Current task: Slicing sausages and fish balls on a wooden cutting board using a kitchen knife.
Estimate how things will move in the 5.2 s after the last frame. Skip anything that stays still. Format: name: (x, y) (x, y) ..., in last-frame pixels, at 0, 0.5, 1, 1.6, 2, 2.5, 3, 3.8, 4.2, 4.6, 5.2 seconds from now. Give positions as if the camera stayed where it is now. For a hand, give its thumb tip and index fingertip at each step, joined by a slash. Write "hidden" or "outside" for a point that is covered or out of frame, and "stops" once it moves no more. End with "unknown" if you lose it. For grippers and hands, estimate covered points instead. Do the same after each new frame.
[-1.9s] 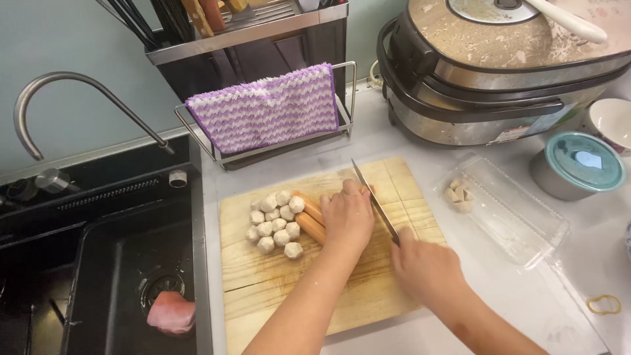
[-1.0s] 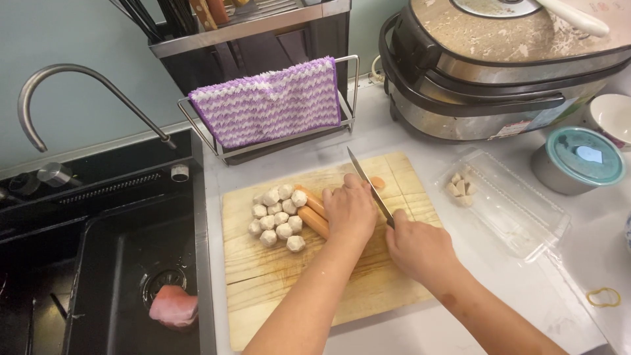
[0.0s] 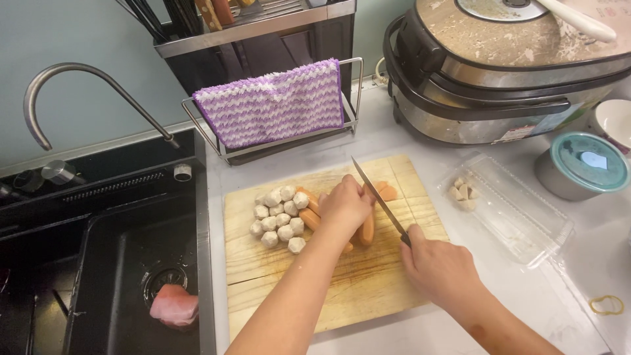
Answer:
kitchen knife with dark wooden handle: (392, 218) (406, 241) (398, 226) (409, 241) (398, 227) (391, 226) (400, 226) (406, 240) (403, 231) (390, 226) (402, 232)
left hand: (374, 196)/(359, 195) (373, 196)/(357, 196) (372, 198)/(357, 200) (373, 196)/(359, 200) (371, 199)/(357, 203) (374, 205)/(361, 206) (375, 201)/(360, 209) (374, 202)/(361, 209) stops
right hand: (404, 245)/(418, 245) (417, 269)/(431, 265) (407, 249)/(422, 250) (421, 265)/(435, 262) (411, 252)/(425, 251) (399, 248)/(411, 242) (413, 250)/(427, 250) (418, 264)/(433, 261) (415, 255)/(432, 259) (399, 248)/(413, 247) (413, 254)/(429, 254)

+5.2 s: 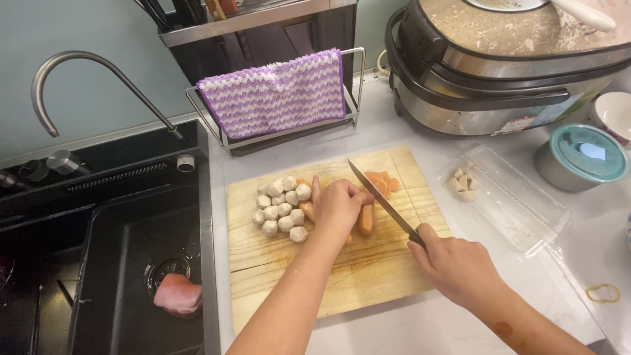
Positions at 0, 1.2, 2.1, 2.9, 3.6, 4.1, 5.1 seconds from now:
kitchen knife with dark wooden handle: (401, 223) (402, 226) (399, 234) (389, 221) (403, 229) (388, 221) (387, 221)
left hand: (373, 193)/(361, 205) (376, 200)/(361, 209) (373, 200)/(360, 206) (375, 207)/(361, 206) (374, 202)/(360, 211) (373, 203)/(360, 208) (377, 214)/(360, 215)
right hand: (412, 244)/(428, 244) (414, 249)/(430, 257) (410, 258)/(422, 251) (400, 241)/(414, 240) (417, 254)/(433, 253) (398, 243)/(413, 242) (397, 243)/(414, 242)

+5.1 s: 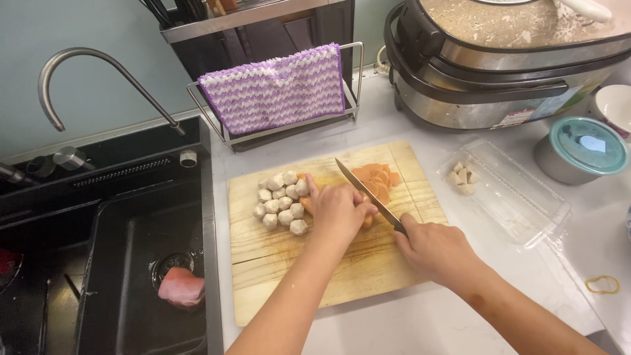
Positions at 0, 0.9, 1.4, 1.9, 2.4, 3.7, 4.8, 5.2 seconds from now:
kitchen knife with dark wooden handle: (386, 213) (396, 228) (409, 246) (423, 216) (430, 207) (440, 170) stops
pile of orange sausage slices: (376, 179) (376, 179) (376, 179) (378, 181) (384, 183) (447, 169) (514, 215) (514, 215)
left hand: (377, 206)/(360, 208) (375, 204)/(360, 210) (374, 202)/(360, 207) (366, 182)/(356, 164) (384, 193)/(384, 186) (452, 187)/(452, 174) (363, 194)/(365, 183) (369, 179)/(374, 166)
right hand: (397, 234)/(413, 234) (410, 250)/(424, 247) (423, 268)/(431, 255) (434, 237)/(432, 224) (435, 241)/(438, 214) (516, 211)/(511, 178) (386, 199)/(381, 183) (361, 188)/(368, 170)

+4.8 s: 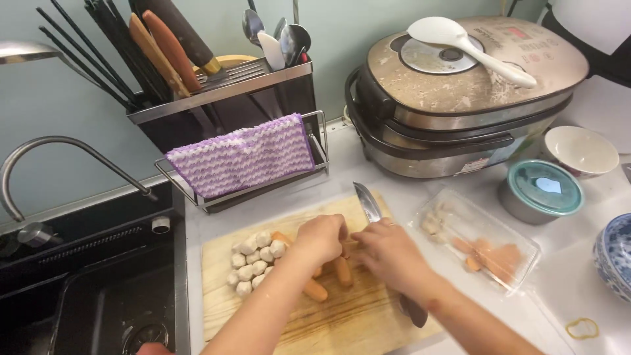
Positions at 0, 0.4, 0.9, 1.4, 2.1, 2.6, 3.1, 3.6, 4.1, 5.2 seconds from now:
kitchen knife with dark wooden handle: (387, 248) (387, 248) (387, 248) (387, 248) (387, 259) (374, 266) (373, 268) (362, 256) (380, 281) (360, 272)
orange sausage: (343, 271) (343, 271) (343, 271) (343, 271) (354, 258) (352, 243) (353, 244) (352, 245) (352, 243) (349, 247)
left hand: (338, 249)/(340, 236) (344, 232)/(347, 219) (421, 224)/(442, 220) (369, 239)/(371, 217) (344, 240)/(339, 224) (357, 235)/(345, 239) (358, 232)/(344, 240) (356, 239)/(346, 241) (357, 236)/(346, 241) (355, 236)/(341, 243)
right hand: (359, 253)/(354, 237) (335, 245)/(340, 224) (393, 241)/(387, 231) (412, 274)/(426, 248) (395, 269)/(406, 260) (388, 278)/(398, 279) (389, 282)/(404, 286) (377, 266)/(393, 274) (397, 291)/(415, 298) (378, 278)/(396, 288)

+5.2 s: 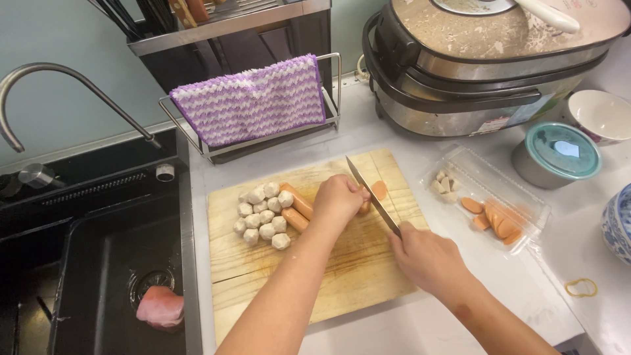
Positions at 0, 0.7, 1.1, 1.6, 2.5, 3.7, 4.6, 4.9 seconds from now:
kitchen knife with dark wooden handle: (386, 218) (400, 226) (391, 224) (398, 226) (403, 231) (400, 228) (405, 246) (399, 232)
right hand: (392, 234)/(409, 245) (406, 245)/(425, 255) (395, 239)/(412, 249) (405, 245)/(423, 256) (410, 250)/(427, 261) (405, 247)/(424, 258) (412, 262)/(429, 272) (405, 249)/(424, 262)

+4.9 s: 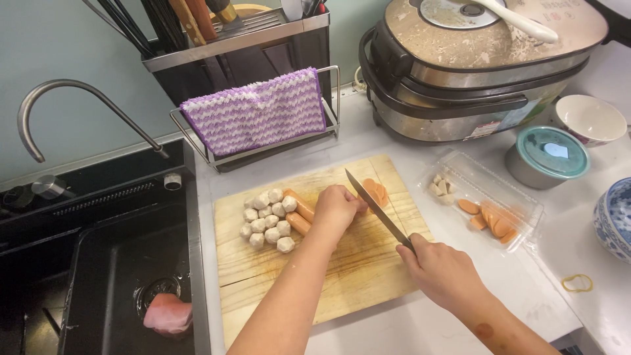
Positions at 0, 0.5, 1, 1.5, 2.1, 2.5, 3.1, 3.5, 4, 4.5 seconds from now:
kitchen knife with dark wooden handle: (395, 231) (390, 236) (395, 230) (382, 223) (395, 232) (389, 231) (397, 244) (413, 223) (424, 212) (443, 165)
left hand: (363, 204)/(355, 210) (363, 209)/(354, 209) (360, 205)/(355, 209) (362, 209)/(355, 210) (362, 208)/(355, 210) (354, 205)/(355, 210) (363, 211)/(354, 211) (356, 197)/(351, 189) (369, 171)/(370, 170) (375, 209)/(385, 195)
right hand: (401, 247)/(420, 260) (395, 251)/(411, 261) (400, 247)/(417, 260) (385, 235)/(400, 250) (401, 250)/(418, 262) (392, 246)/(408, 264) (405, 261)/(421, 272) (419, 243)/(431, 246) (433, 233)/(443, 224) (453, 200)/(470, 183)

